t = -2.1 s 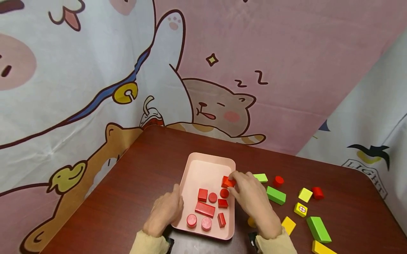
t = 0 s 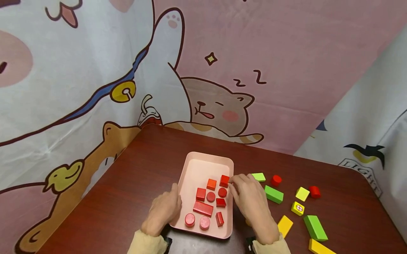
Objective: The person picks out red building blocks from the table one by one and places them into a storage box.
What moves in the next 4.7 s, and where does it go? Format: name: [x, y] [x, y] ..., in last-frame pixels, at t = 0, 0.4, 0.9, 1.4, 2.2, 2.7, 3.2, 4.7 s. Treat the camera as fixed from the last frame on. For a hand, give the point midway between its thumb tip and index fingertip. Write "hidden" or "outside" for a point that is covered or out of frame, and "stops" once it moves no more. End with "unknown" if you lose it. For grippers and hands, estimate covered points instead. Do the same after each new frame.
red cylinder block: [276, 181] [276, 181] [276, 181] [276, 180] [275, 182] [276, 182] [260, 178] [187, 204]
right hand: [231, 186] [249, 183] [274, 180] [280, 181] [277, 184] [277, 183] [261, 179] [189, 206]

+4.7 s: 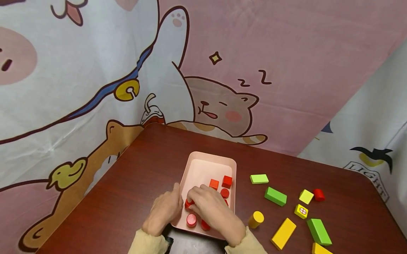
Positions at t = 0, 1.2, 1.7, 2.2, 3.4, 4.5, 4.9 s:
red cylinder block: [319, 195] [319, 195] [319, 195] [319, 195] [319, 194] [299, 183] [264, 184]
right hand: [191, 207] [221, 201] [282, 186] [323, 192] [324, 198] [301, 186] [266, 188]

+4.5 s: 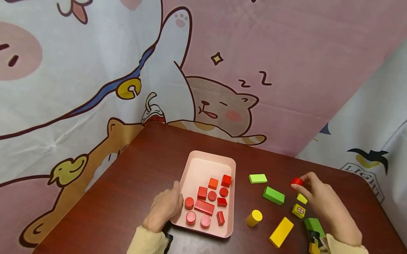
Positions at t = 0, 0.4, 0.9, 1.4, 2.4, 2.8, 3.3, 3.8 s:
red cylinder block: [297, 182] [263, 183] [231, 180] [203, 181] [189, 185] [189, 185] [186, 187] [186, 187]
right hand: [299, 185] [264, 187] [233, 184] [204, 184] [194, 188] [193, 189] [193, 188] [196, 186]

